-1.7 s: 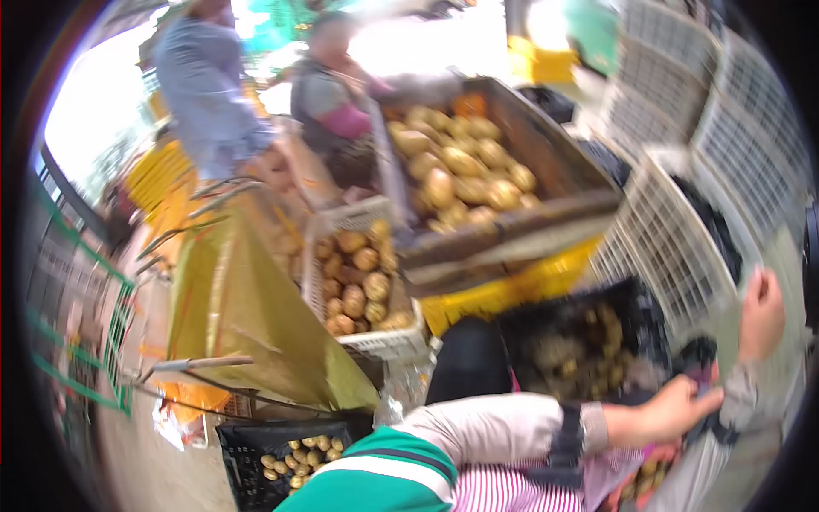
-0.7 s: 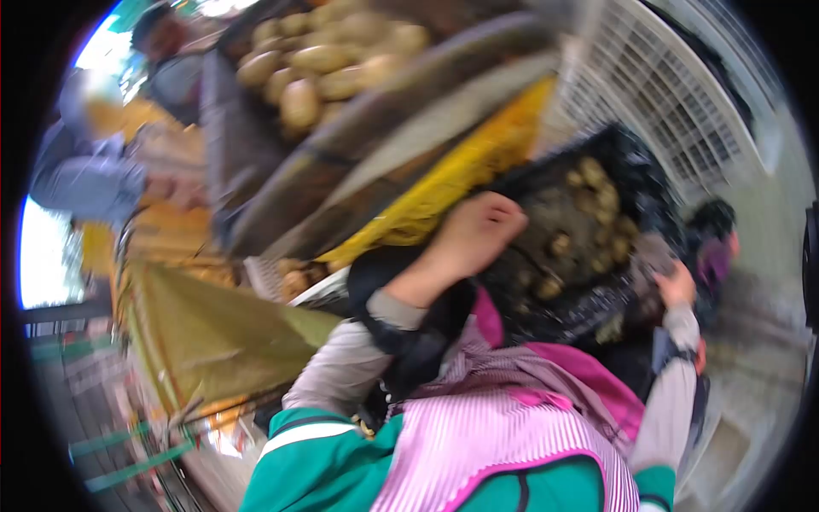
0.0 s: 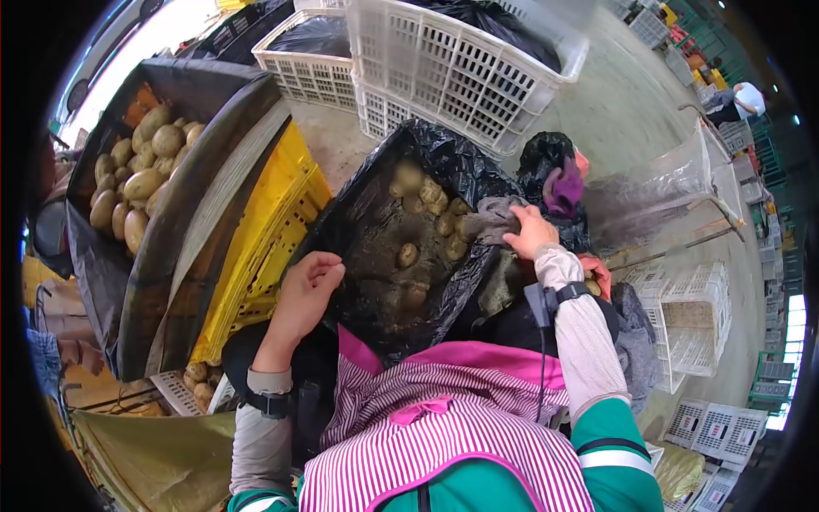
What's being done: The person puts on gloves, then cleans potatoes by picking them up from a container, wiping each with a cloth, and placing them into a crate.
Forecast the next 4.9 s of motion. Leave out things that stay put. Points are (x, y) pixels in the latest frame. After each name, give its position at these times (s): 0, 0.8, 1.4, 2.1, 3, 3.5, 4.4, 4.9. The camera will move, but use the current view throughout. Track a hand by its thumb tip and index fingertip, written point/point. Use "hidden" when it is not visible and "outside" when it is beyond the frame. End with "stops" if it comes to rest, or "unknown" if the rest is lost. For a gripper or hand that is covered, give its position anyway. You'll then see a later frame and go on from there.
purple work glove: (562, 188) (576, 171) (366, 287) (399, 281) (359, 267) (372, 248) (368, 229) (362, 222)
purple work glove: (562, 188) (576, 171) hidden hidden hidden hidden (365, 344) (365, 344)
left hand: (341, 269)/(341, 263) (403, 254)/(403, 249) (395, 325)/(389, 310) (394, 292)/(404, 291) (355, 275)/(372, 245) (359, 253)/(374, 230) (383, 207)/(378, 197) (400, 206)/(372, 168)
right hand: (509, 240)/(514, 211) (598, 164)/(599, 167) (423, 272)/(427, 282) (391, 326)/(401, 320) (366, 343)/(382, 342) (363, 347)/(380, 346) (358, 323)/(381, 301) (356, 325)/(358, 323)

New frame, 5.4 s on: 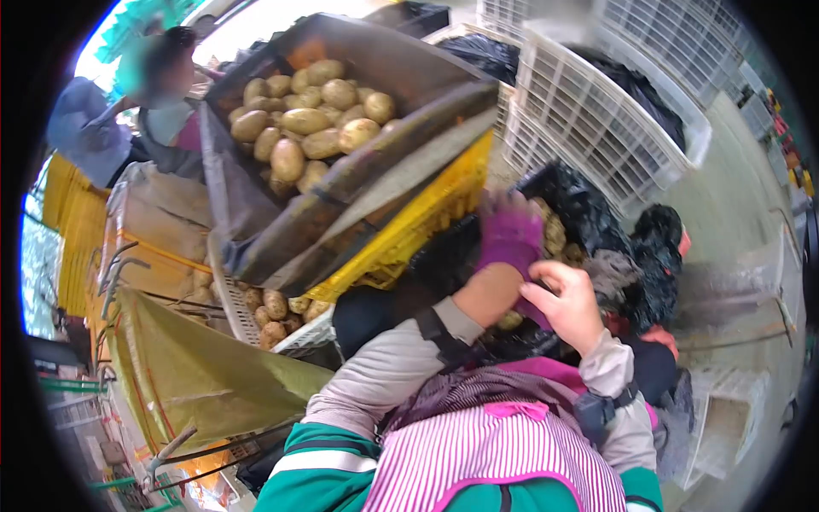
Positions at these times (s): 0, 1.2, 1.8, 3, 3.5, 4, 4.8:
purple work glove: (511, 230) (493, 308) (502, 306) (525, 325) (543, 328) (535, 334) (522, 344)
purple work glove: (535, 311) (546, 308) (549, 288) (569, 254) (560, 267) (566, 266) (558, 293)
left hand: (532, 231)/(530, 206) (544, 300)/(541, 325) (550, 308)/(547, 296) (551, 333)/(539, 330) (560, 344)/(548, 336) (548, 364)/(546, 357) (549, 362)/(544, 355)
right hand: (524, 292)/(528, 281) (554, 309)/(562, 277) (567, 298)/(559, 299) (565, 237)/(547, 212) (557, 239)/(534, 234) (579, 237)/(562, 215) (542, 259)/(534, 245)

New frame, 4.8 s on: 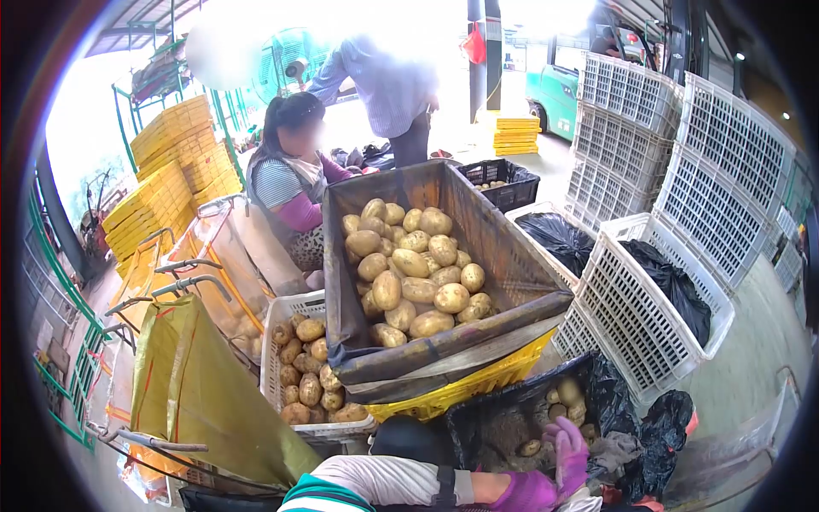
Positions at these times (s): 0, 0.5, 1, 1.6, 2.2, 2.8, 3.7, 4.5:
purple work glove: (527, 493) (528, 490) (485, 443) (489, 403) (486, 407) (501, 419) (516, 419) (512, 419)
purple work glove: (568, 458) (587, 462) (655, 454) (568, 450) (529, 456) (589, 422) (585, 435) (621, 457)
left hand: (546, 509)/(542, 504) (550, 511)/(550, 502) (520, 450)/(522, 435) (521, 390)/(528, 392) (519, 393)/(522, 395) (540, 408)/(545, 394) (559, 400)/(562, 387) (534, 374)/(561, 384)
right hand: (563, 431)/(559, 419) (621, 433)/(602, 422) (658, 426)/(667, 417) (550, 448)/(558, 432) (511, 455)/(521, 447) (551, 435)/(559, 389) (547, 432)/(573, 388) (600, 461)/(619, 441)

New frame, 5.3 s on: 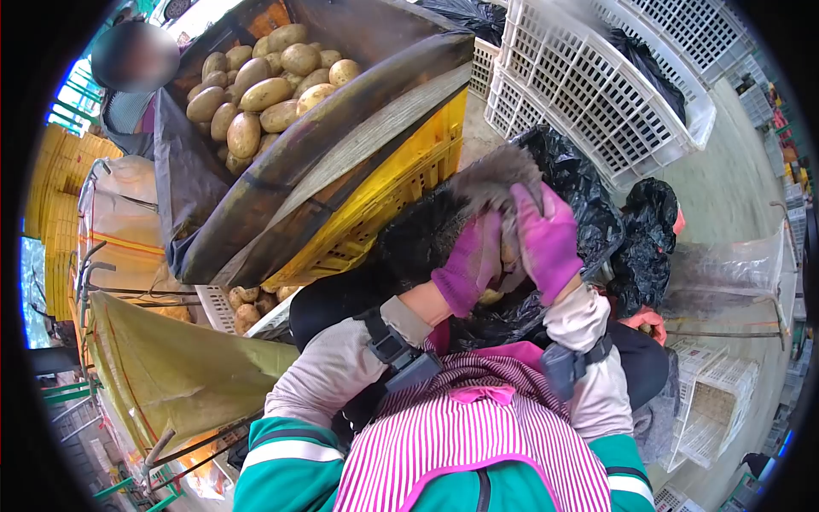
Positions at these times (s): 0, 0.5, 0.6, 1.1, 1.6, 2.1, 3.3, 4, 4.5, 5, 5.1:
grey cloth rag: (499, 186) (484, 213) (510, 185) (515, 213) (509, 219) (498, 238) (564, 244) (514, 250) (512, 280) (575, 284) (586, 277)
round yellow potato: (504, 251) (501, 241) (500, 238) (501, 246) hidden hidden (507, 231) (513, 249) (394, 192) (163, 115) (227, 139)
purple work glove: (470, 262) (458, 272) (462, 260) (464, 268) (466, 276) (463, 282) (454, 265) (466, 275) (477, 280) (162, 215) (180, 216)
purple work glove: (548, 241) (536, 259) (550, 249) (550, 263) (550, 265) (549, 266) (596, 259) (543, 266) (548, 268) (626, 273) (634, 271)
left hand: (501, 261)/(500, 216) (475, 216)/(507, 203) (497, 225)/(505, 196) (473, 194)/(528, 193) (528, 225)/(533, 194) (505, 219)/(515, 188) (479, 191)/(539, 218) (515, 253)/(514, 212) (532, 244)/(545, 231) (162, 140)/(181, 106) (201, 124)/(199, 102)
right hand: (505, 199)/(514, 173) (495, 232)/(517, 196) (518, 204)/(530, 189) (518, 222)/(529, 195) (504, 232)/(518, 207) (508, 233)/(521, 202) (594, 201)/(561, 200) (524, 226)/(522, 200) (530, 228)/(526, 208) (623, 233)/(611, 222) (634, 229)/(622, 217)

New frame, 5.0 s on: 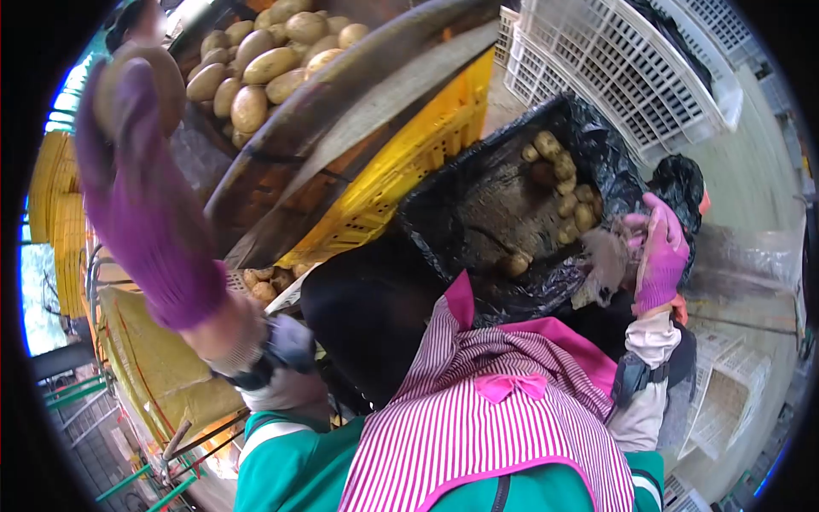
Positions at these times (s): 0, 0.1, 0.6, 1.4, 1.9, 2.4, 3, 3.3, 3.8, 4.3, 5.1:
grey cloth rag: (607, 261) (619, 254) (552, 172) (512, 218) (530, 222) (528, 216) (525, 208) (500, 224) (504, 220) (511, 214) (581, 192)
round yellow potato: (141, 92) (220, 108) hidden hidden hidden hidden hidden hidden hidden hidden hidden
purple work glove: (147, 205) (170, 203) (487, 214) (464, 194) (449, 193) (453, 199) (446, 190) (429, 190) (411, 196) (430, 212) (449, 210)
purple work glove: (660, 253) (669, 253) (599, 220) (540, 239) (527, 251) (523, 262) (556, 221) (515, 231) (527, 221) (546, 206) (599, 216)
left hand: (140, 120)/(162, 79) (187, 96)/(184, 72) (548, 219)/(556, 188) (501, 175)/(521, 146) (499, 152)/(504, 139) (502, 152)/(508, 139) (488, 156)/(490, 136) (471, 156)/(478, 127) (463, 152)/(469, 138) (481, 176)/(483, 152) (493, 164)/(515, 145)
right hand: (658, 211)/(646, 198) (671, 208)/(657, 194) (564, 179)/(572, 133) (528, 241)/(526, 222) (509, 260)/(510, 248) (513, 271)/(513, 261) (523, 219)/(523, 210) (494, 230)/(501, 218) (482, 243)/(486, 230) (509, 201)/(501, 183) (554, 178)/(551, 137)

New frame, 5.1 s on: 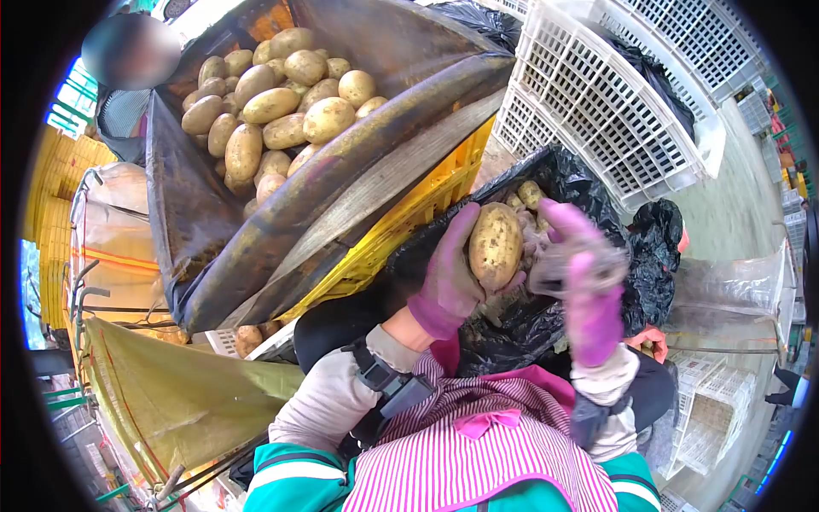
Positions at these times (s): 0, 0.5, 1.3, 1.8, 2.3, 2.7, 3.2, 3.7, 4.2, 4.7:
grey cloth rag: (573, 266) (572, 227) (588, 240) (572, 236) (556, 217) (585, 230) (541, 269) (542, 273) (578, 252) (583, 236)
large oval potato: (495, 246) (508, 269) (509, 251) (522, 272) (539, 273) (536, 265) (506, 231) (513, 236) (521, 255) (533, 269)
purple work glove: (448, 279) (457, 285) (455, 276) (463, 280) (480, 280) (479, 273) (458, 271) (470, 288) stops
purple work glove: (589, 288) (591, 253) (606, 300) (590, 297) (594, 294) (598, 290) (535, 314) (543, 306) (585, 301) (600, 294)
left hand: (493, 238)/(512, 215) (492, 222)/(543, 244) (504, 253)/(523, 220) (515, 246)/(537, 238) (537, 247)/(549, 232) (531, 239)/(539, 219) (487, 215)/(507, 200) (532, 288)/(516, 215) (528, 287)/(515, 213) (521, 250)/(562, 248)
right hand: (550, 256)/(547, 210) (574, 198)/(542, 191) (588, 260)/(579, 226) (553, 265)/(562, 233) (571, 248)/(567, 229) (568, 253)/(567, 247) (504, 269)/(511, 235) (519, 263)/(526, 227) (560, 266)/(564, 237) (586, 240)/(580, 211)

